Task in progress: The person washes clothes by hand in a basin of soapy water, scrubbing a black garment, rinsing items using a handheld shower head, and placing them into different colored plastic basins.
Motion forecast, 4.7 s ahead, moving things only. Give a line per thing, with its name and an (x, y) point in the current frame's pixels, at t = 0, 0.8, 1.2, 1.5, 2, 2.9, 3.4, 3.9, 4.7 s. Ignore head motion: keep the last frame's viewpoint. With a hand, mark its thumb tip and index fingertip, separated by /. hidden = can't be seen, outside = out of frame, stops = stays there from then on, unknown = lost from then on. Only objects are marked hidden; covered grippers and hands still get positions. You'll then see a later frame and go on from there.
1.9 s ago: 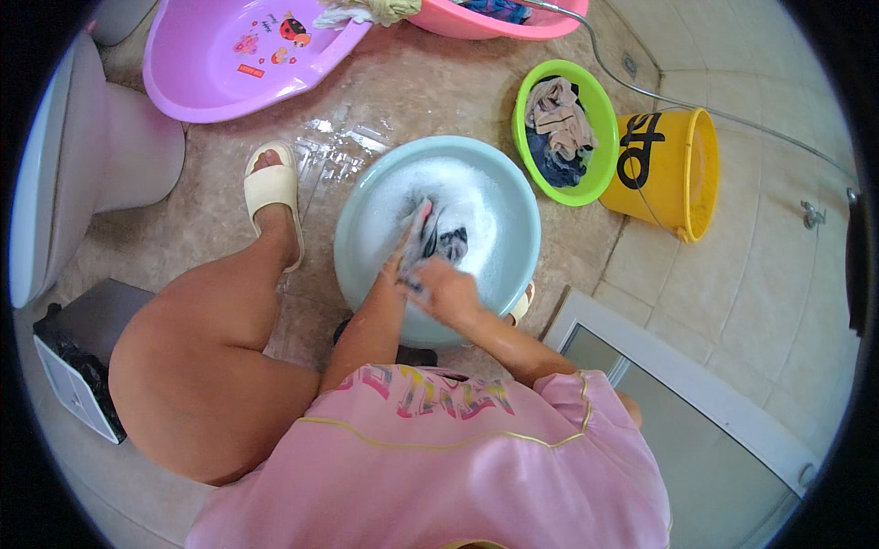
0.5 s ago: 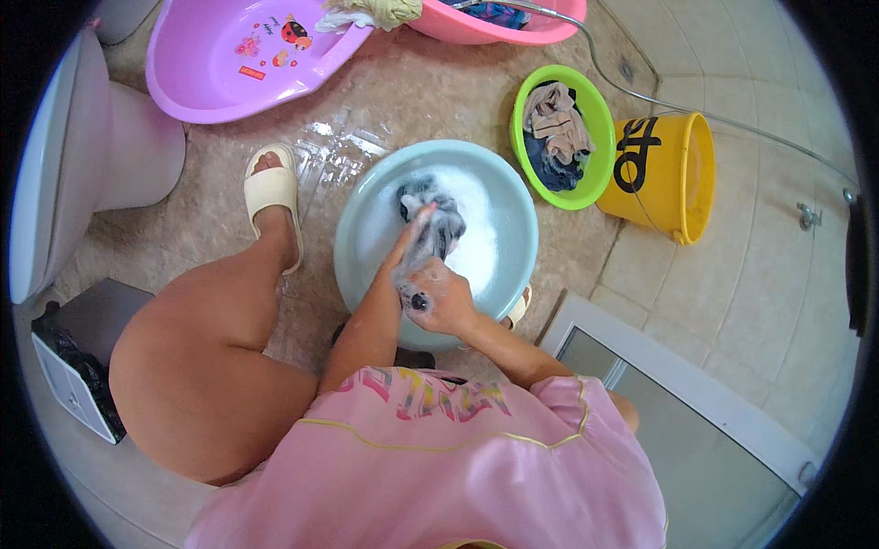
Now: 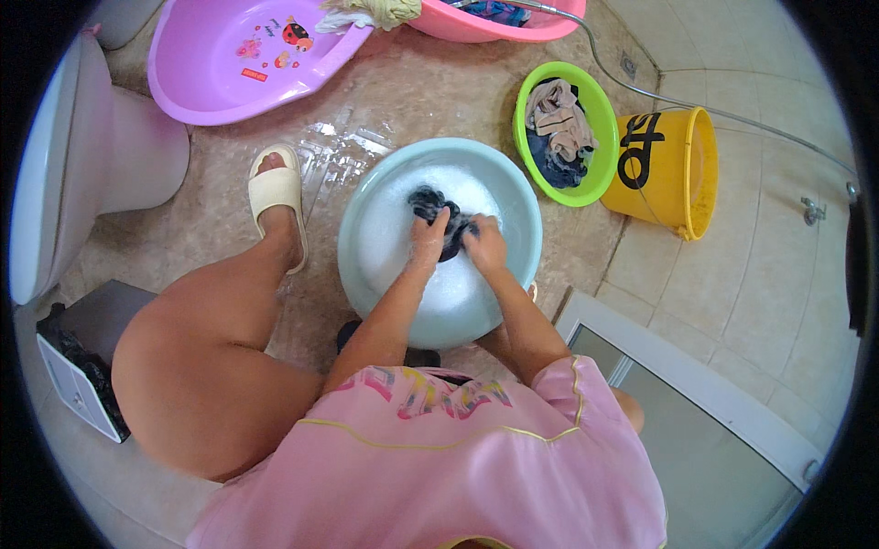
black garment: (444, 224) (427, 240) (433, 222) (412, 209) (417, 243) (453, 234) (481, 256) (468, 244) (435, 243)
left hand: (440, 209)/(437, 214) (425, 208)/(442, 215) (400, 208)/(394, 206) (409, 203)/(384, 192) (407, 191)/(441, 195) (435, 258)/(458, 202) (487, 278)/(508, 241) (462, 215)/(468, 213) (447, 215)/(457, 223)
right hand: (455, 243)/(462, 227) (423, 266)/(429, 243) (469, 254)/(471, 232) (435, 257)/(428, 242) (420, 294)/(416, 273) (478, 260)/(467, 243) (512, 246)/(478, 235) (510, 234)/(491, 225) (467, 249)/(481, 243)

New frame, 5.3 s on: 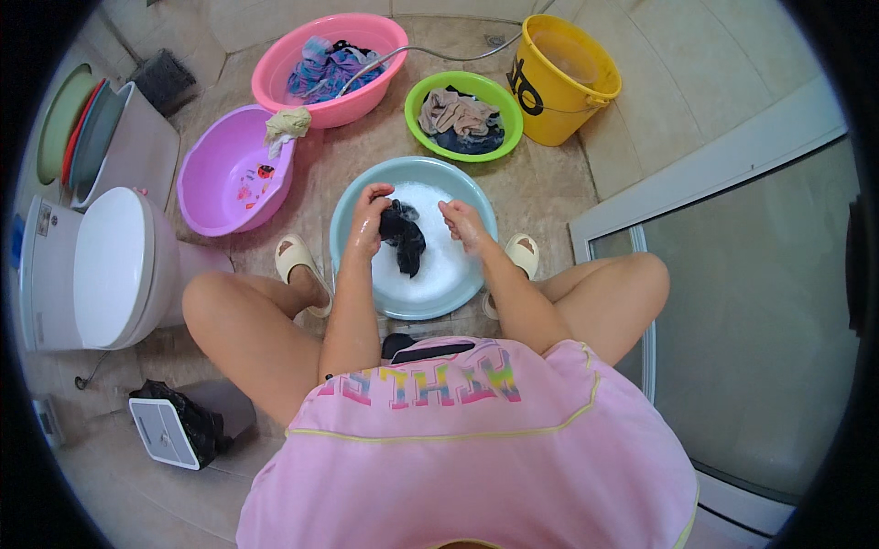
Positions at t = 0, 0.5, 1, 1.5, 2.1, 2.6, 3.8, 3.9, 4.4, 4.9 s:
black garment: (402, 235) (407, 223) (438, 239) (415, 245) (412, 260) (416, 253) (430, 244) (411, 250) (432, 236) (440, 229)
left hand: (394, 203)/(395, 190) (360, 201)/(365, 197) (398, 210)/(407, 223) (384, 234)/(370, 225) (385, 242)/(394, 242) (411, 237)/(420, 238) (408, 239)/(401, 235) (407, 250)/(385, 234) (441, 263)/(421, 211) (445, 232)/(449, 208)
right hand: (435, 210)/(441, 216) (405, 210)/(413, 212) (392, 243)/(398, 243) (439, 222)/(445, 215) (390, 276)/(396, 273) (396, 251)/(403, 252) (440, 228)/(447, 223) (431, 262)/(429, 255) (426, 234)/(425, 224) (475, 212)/(450, 219)

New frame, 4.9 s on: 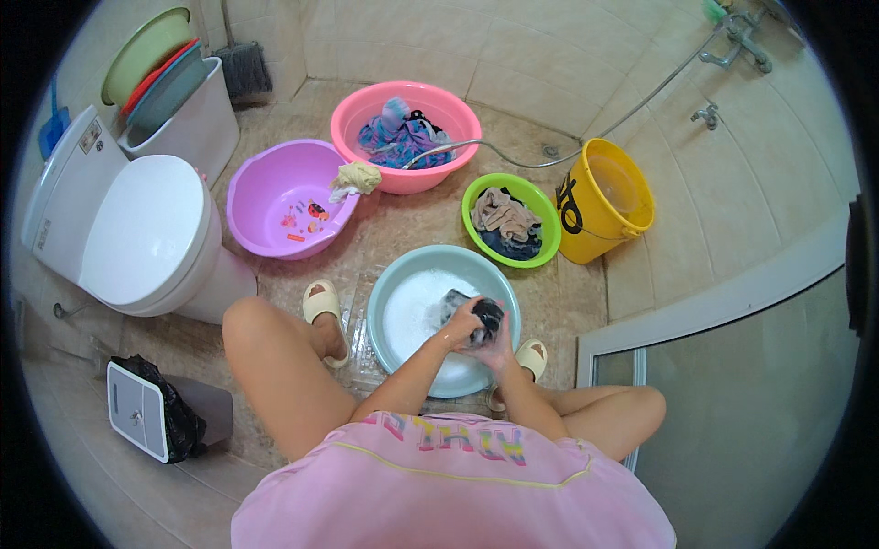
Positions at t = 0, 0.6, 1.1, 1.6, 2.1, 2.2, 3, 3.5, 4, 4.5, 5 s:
black garment: (479, 318) (473, 307) (480, 319) (467, 320) (481, 308) (483, 303) (479, 330) (469, 356) (413, 291) (457, 253) (439, 294)
left hand: (485, 323)/(494, 303) (448, 281)/(472, 287) (479, 294)/(484, 298) (466, 299)/(476, 302) (458, 280)/(466, 271) (460, 284)/(465, 267) (513, 315)/(512, 324) (516, 351)/(509, 349) (432, 247)/(440, 269) (453, 236)/(459, 237) (442, 301)/(441, 290)
right hand: (514, 312)/(489, 312) (499, 293)/(476, 282) (513, 300)/(483, 297) (465, 322)/(472, 319) (498, 292)/(490, 289) (506, 291)/(492, 287) (475, 360)/(474, 355) (456, 384)/(452, 376) (421, 298)/(424, 288) (460, 251)/(467, 246) (411, 323)/(413, 316)

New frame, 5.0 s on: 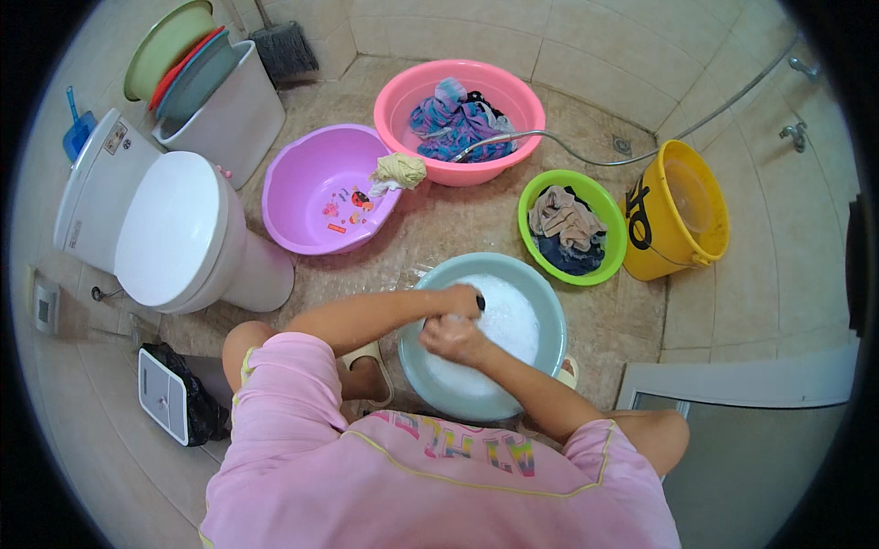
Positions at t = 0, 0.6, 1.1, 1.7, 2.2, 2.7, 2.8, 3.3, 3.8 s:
black garment: (464, 310) (397, 208) (379, 218) (291, 161) (267, 153) (254, 159) (251, 160) (243, 159) (252, 162)
light blue basin: (482, 335) (485, 346) (483, 336) (474, 276) (426, 179) (350, 139) (331, 133) (287, 123) (329, 134)
pale yellow cloth: (400, 170) (406, 175) (399, 174) (265, 96) (221, 99) (204, 114) (202, 116) (187, 124) (207, 112)
left hand: (468, 317)/(470, 303) (404, 177)/(389, 167) (385, 182)/(391, 189) (265, 112)/(273, 115) (232, 114)/(240, 117) (215, 123)/(224, 124) (214, 124)/(221, 125) (195, 133)/(201, 131) (213, 129)/(218, 126)
right hand: (429, 343)/(431, 336) (544, 368)/(558, 356) (536, 384)/(537, 372) (553, 316)/(553, 300) (507, 136)/(508, 137) (378, 75)/(379, 66) (357, 74)/(348, 58) (305, 96)/(276, 82) (388, 83)/(384, 58)

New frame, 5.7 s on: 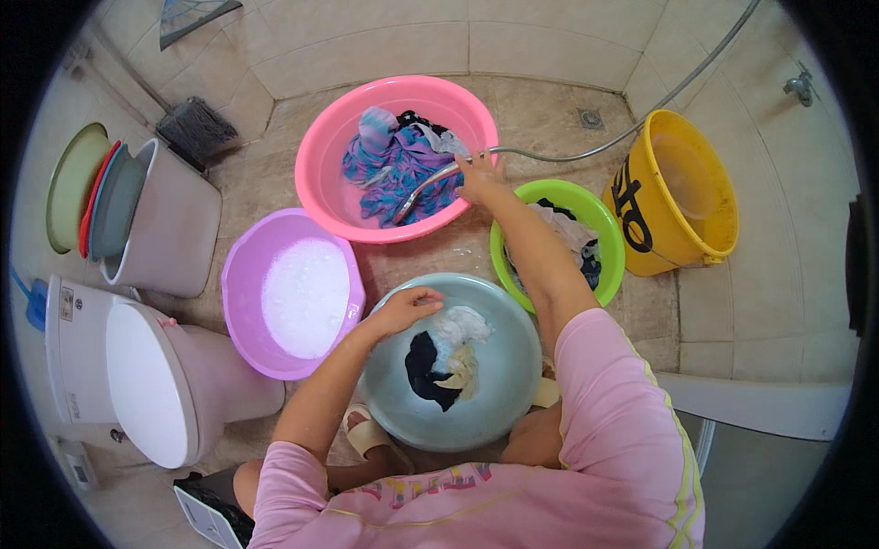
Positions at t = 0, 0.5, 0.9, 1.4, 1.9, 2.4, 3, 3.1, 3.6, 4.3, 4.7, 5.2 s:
chrome handheld shower head: (408, 206) (432, 171) (415, 304) (420, 269) (429, 279) (446, 310) (459, 336) (468, 342) (430, 332) (439, 376) (387, 342) (450, 329)
left hand: (438, 309)/(442, 301) (424, 245)/(443, 255) (449, 286)/(455, 294) (459, 275)/(467, 295) (484, 298)/(499, 311) (499, 303)/(508, 320) (469, 357)/(473, 351) (449, 341)/(457, 341) (429, 336)/(456, 331) (448, 384)/(469, 396) (402, 345)/(421, 344) (408, 298)/(425, 303)
right hand: (459, 187)/(459, 156) (470, 209)/(489, 196) (558, 307)/(555, 284) unknown

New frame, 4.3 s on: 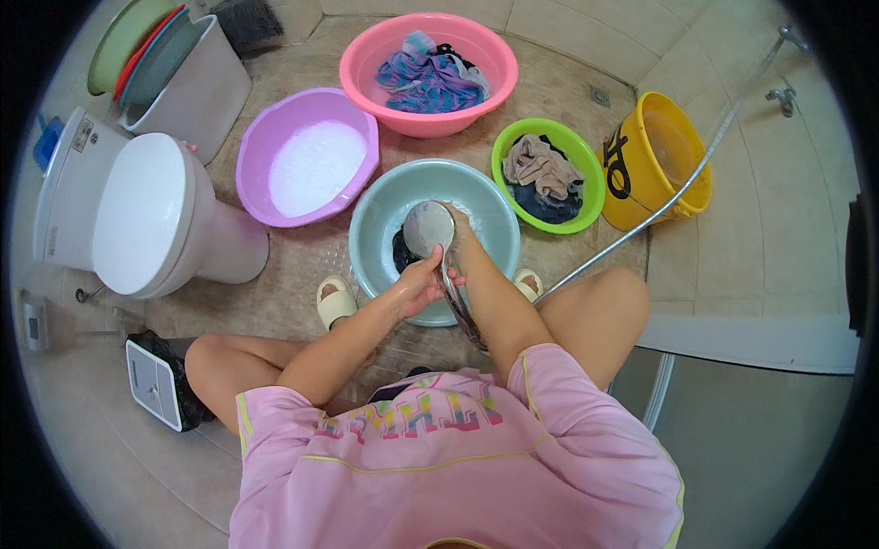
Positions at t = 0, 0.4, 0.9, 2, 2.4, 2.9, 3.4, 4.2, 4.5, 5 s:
chrome handheld shower head: (430, 233) (386, 209) (452, 189) (416, 190) (428, 163) (455, 208) (521, 181) (484, 183) (451, 198) (458, 201)
left hand: (437, 242)/(452, 260) (398, 216)/(414, 221) (410, 185)/(422, 198) (410, 228)/(400, 235) (358, 236)/(357, 232) (373, 232)/(373, 227) (413, 256)/(411, 252) (403, 252)/(400, 250) (441, 247)/(443, 249) (472, 254)/(479, 252)
right hand: (438, 201)/(424, 205) (427, 250)/(423, 253) (491, 276)/(495, 265) (460, 260)/(463, 249) (435, 234)/(442, 230) (514, 270)/(517, 255) (551, 264)/(557, 252) (485, 273)/(497, 262) (473, 281)/(486, 269) (469, 279)/(481, 270)

